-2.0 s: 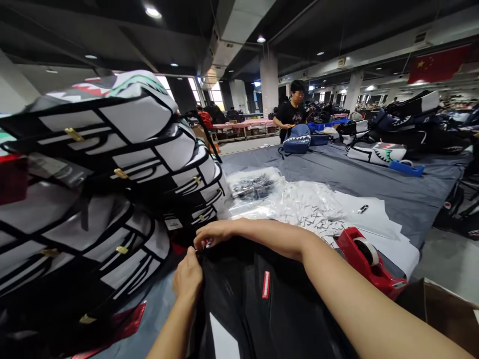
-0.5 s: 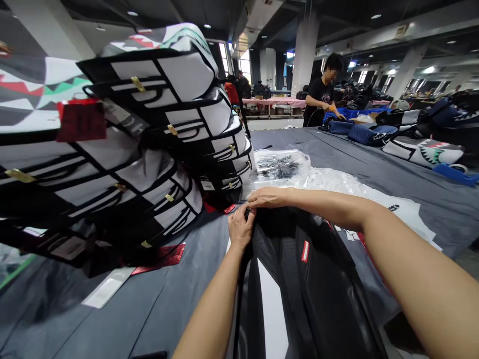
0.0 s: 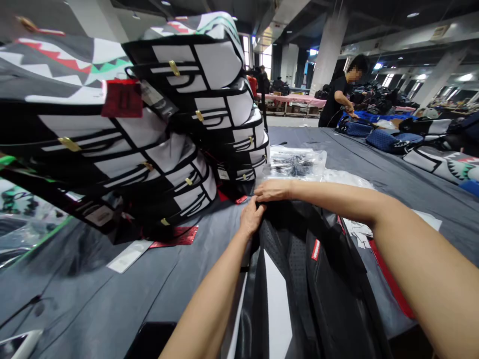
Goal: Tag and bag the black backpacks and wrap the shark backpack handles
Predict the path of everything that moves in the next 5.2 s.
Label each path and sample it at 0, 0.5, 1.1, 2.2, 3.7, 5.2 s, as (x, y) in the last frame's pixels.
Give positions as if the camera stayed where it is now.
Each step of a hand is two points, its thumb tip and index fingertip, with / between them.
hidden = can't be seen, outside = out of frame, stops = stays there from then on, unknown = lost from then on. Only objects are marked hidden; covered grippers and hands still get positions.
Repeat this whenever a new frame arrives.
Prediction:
black and white backpack: (303, 284) (297, 282) (291, 306) (277, 304) (285, 278) (287, 276)
left hand: (262, 204)/(263, 199) (250, 209)/(251, 204) (274, 203)/(271, 192) (263, 216)/(263, 219) (285, 224)/(285, 215) (282, 219)/(281, 210)
right hand: (259, 201)/(260, 202) (316, 193)/(321, 200) (290, 205)/(294, 188) (279, 216)/(279, 216) (292, 208)/(286, 200) (241, 212)/(230, 206)

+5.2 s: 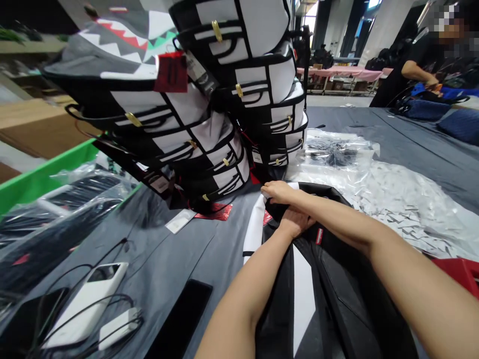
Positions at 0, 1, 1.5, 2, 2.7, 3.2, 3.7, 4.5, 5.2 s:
black and white backpack: (314, 274) (304, 261) (299, 254) (301, 269) (289, 239) (286, 273) (274, 246) (275, 253) (275, 268)

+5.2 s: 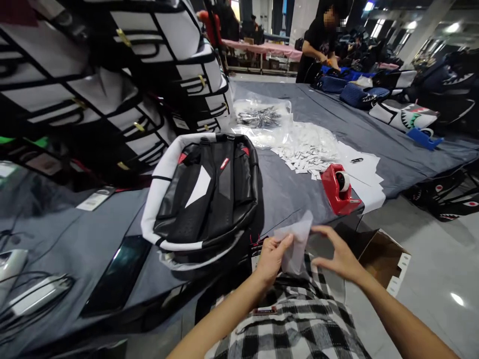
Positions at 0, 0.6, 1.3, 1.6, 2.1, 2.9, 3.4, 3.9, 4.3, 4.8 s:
white tissue paper sheet: (295, 241) (290, 248) (277, 246) (251, 241) (247, 243) (246, 241) (273, 235) (273, 230) (275, 224) (274, 218)
left hand: (295, 234)/(300, 237) (251, 245)/(249, 237) (259, 239)/(263, 245) (266, 249)/(268, 246) (237, 243)/(239, 238) (244, 236)/(241, 232) (240, 237)/(239, 236) (242, 235)/(241, 233) (244, 236)/(240, 232) (247, 237)/(247, 233)
right hand: (312, 262)/(307, 236) (295, 231)/(291, 236) (254, 231)/(270, 233) (241, 235)/(255, 232) (247, 233)/(250, 232) (244, 224)/(249, 229) (240, 242)/(234, 241) (250, 241)/(241, 243) (245, 228)/(245, 231) (248, 226)/(249, 231)

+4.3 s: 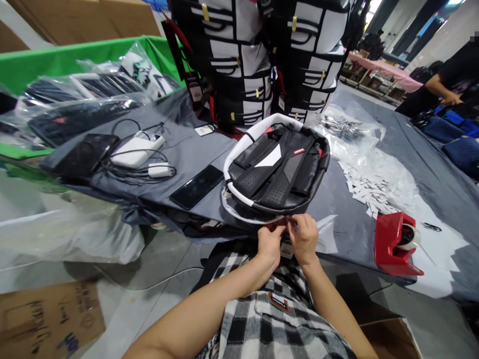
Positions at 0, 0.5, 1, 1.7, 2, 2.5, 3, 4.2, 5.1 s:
white tissue paper sheet: (320, 233) (322, 228) (324, 229) (322, 230) (321, 228) (318, 231) (312, 225) (306, 243) (291, 233)
left hand: (288, 224)/(285, 219) (288, 227)/(288, 223) (288, 225)/(285, 223) (287, 224)/(286, 226) (289, 223)/(288, 225) (290, 222)/(293, 221) (294, 225)/(291, 220) (297, 229)/(289, 228) (298, 226)/(294, 225)
right hand: (292, 218)/(289, 220) (295, 219)/(294, 224) (296, 218)/(293, 222) (290, 224)/(287, 225) (285, 230)/(285, 223) (290, 220)/(289, 227) (294, 218)/(294, 226) (421, 267)/(421, 278) (291, 221)/(296, 225)

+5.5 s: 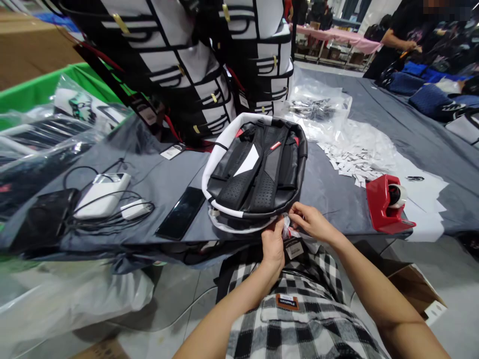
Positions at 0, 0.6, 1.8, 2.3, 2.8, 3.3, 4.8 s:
black and white backpack: (254, 172) (254, 172) (272, 184) (270, 185) (274, 196) (276, 197) (270, 199)
white tissue paper sheet: (287, 227) (286, 225) (329, 243) stops
left hand: (285, 216)/(286, 218) (287, 216)/(283, 213) (239, 262)/(238, 248) (242, 255)/(249, 252) (257, 273)/(264, 270) (258, 250)/(273, 246) (298, 189)/(301, 166)
right hand: (288, 215)/(291, 219) (288, 219)/(287, 213) (332, 217)/(331, 217) (297, 256)/(282, 253) (299, 265)/(295, 264) (327, 243)/(318, 243) unknown

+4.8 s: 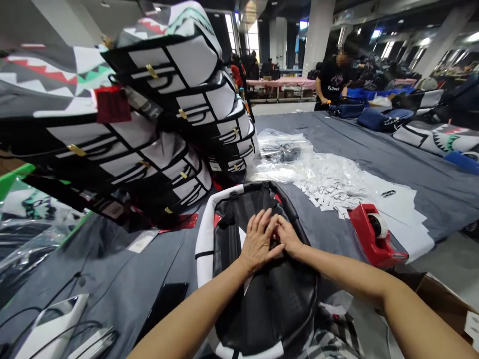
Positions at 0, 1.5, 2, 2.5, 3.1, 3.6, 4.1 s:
black and white backpack: (260, 264) (260, 243) stops
clear plastic bag: hidden (272, 169) (266, 163) (266, 164) (276, 212) (273, 218) (281, 218)
left hand: (284, 249)/(281, 223) (281, 248)/(274, 220) (285, 243)/(277, 217) (283, 242)/(276, 218) (258, 224)/(250, 241) (249, 238)/(249, 246) (226, 238)/(231, 223)

